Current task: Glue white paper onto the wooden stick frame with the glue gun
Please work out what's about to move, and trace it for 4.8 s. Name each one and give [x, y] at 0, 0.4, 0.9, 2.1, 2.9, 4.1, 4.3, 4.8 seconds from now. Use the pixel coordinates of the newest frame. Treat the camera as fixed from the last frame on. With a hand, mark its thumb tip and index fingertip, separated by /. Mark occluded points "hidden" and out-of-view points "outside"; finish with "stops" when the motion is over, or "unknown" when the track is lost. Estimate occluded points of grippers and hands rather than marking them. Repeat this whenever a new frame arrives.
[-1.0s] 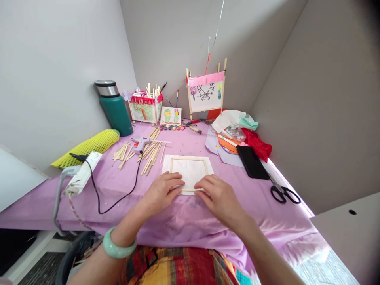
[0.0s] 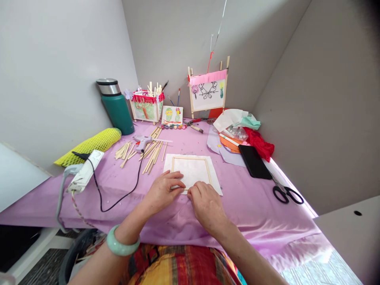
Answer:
lavender hot glue gun: [142, 142] [142, 142] [142, 142] [142, 142] [142, 142] [221, 192] [214, 194] [195, 198]
left hand: [182, 188]/[186, 188] [181, 188]/[186, 188] [182, 188]/[186, 189] [182, 188]/[186, 187] [153, 159]/[155, 158] [204, 221]/[210, 208] [199, 231]/[205, 220] [167, 190]/[169, 187]
right hand: [191, 192]/[191, 197] [191, 194]/[192, 198] [206, 192]/[205, 198] [205, 195]/[202, 194] [224, 180]/[220, 179] [204, 205]/[197, 192] [203, 206]/[198, 203] [186, 203]/[183, 221]

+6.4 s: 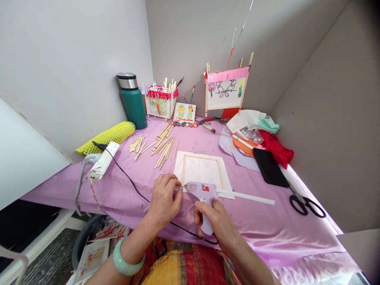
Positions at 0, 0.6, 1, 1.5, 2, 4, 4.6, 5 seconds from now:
lavender hot glue gun: [204, 197] [209, 199] [215, 200] [223, 202] [230, 206] [245, 214] [220, 193] [170, 137]
left hand: [179, 187]/[182, 187] [179, 187]/[182, 187] [179, 188]/[181, 187] [177, 189]/[180, 187] [177, 187]/[180, 186] [114, 174]/[96, 153] [185, 206]/[190, 198] [170, 147]/[166, 149]
right hand: [195, 203]/[197, 221] [199, 204]/[202, 223] [205, 206]/[208, 223] [212, 207]/[212, 226] [217, 208]/[217, 228] [229, 214]/[229, 235] [207, 199]/[199, 209] [200, 179]/[196, 177]

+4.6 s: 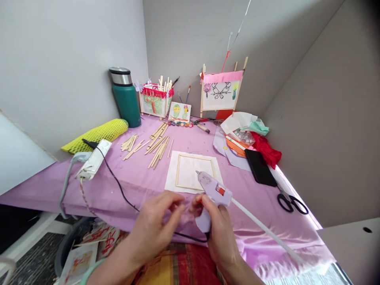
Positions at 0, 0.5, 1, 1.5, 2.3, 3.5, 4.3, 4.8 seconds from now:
lavender hot glue gun: [214, 192] [166, 136] [148, 139] stops
left hand: [179, 206]/[184, 198] [165, 147]/[161, 148] [148, 143]/[142, 142] [194, 192]/[193, 194] [194, 188]/[195, 188] [194, 185]/[194, 187] [194, 184]/[194, 187] [185, 192]/[190, 189]
right hand: [201, 198]/[194, 209] [195, 179]/[191, 177] [220, 198]/[217, 197] [211, 190]/[210, 194] [207, 191]/[206, 190] [206, 186]/[205, 189] [202, 191]/[198, 190] [201, 190]/[198, 190]

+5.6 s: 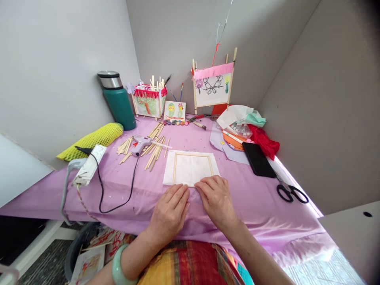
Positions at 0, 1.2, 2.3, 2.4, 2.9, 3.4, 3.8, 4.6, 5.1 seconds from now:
left hand: [186, 203]/[193, 191] [193, 193]/[194, 186] [197, 196]/[200, 186] [197, 196]/[200, 186] [197, 196]/[198, 184] [190, 187]/[191, 188] [185, 185]/[191, 181] [184, 183]/[187, 186] [168, 178]/[176, 174]
right hand: [199, 187]/[195, 187] [216, 184]/[211, 181] [219, 180]/[220, 183] [219, 181]/[218, 183] [206, 188]/[205, 189] [205, 186]/[204, 188] [207, 186]/[204, 185] [194, 185]/[194, 188] [194, 184]/[194, 188]

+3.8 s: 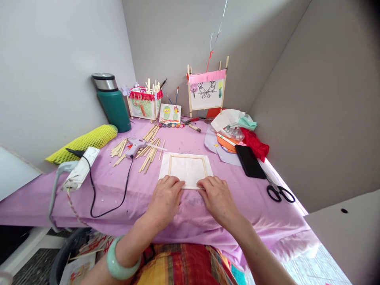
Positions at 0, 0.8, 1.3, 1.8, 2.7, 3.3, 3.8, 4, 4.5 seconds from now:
left hand: [180, 187]/[186, 184] [178, 186]/[181, 188] [162, 180]/[171, 176] [169, 186]/[171, 188] [194, 188]/[196, 190] [192, 188]/[195, 189] [191, 187]/[194, 189] [178, 179]/[184, 177] [171, 185]/[173, 189]
right hand: [201, 188]/[199, 187] [188, 187]/[188, 190] [189, 186]/[189, 190] [189, 187]/[189, 190] [203, 188]/[202, 191] [206, 188]/[203, 187] [205, 188]/[203, 189] [211, 187]/[206, 183] [204, 188]/[202, 191]

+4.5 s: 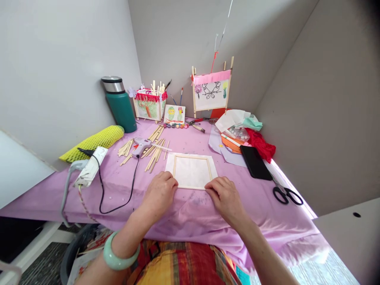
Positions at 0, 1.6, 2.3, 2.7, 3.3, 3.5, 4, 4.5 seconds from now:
white paper with wooden stick frame: [192, 171] [191, 171] [200, 179] stops
black-handled scissors: [284, 191] [284, 191] [279, 189] [281, 196] [264, 217] [255, 228] [198, 240] [185, 227]
left hand: [175, 184]/[177, 188] [187, 154]/[185, 147] [174, 160]/[174, 160] [172, 196]/[169, 207] [180, 198]/[178, 210] stops
right hand: [208, 188]/[206, 191] [221, 188]/[220, 190] [277, 191]/[277, 188] [283, 197]/[283, 200] unknown

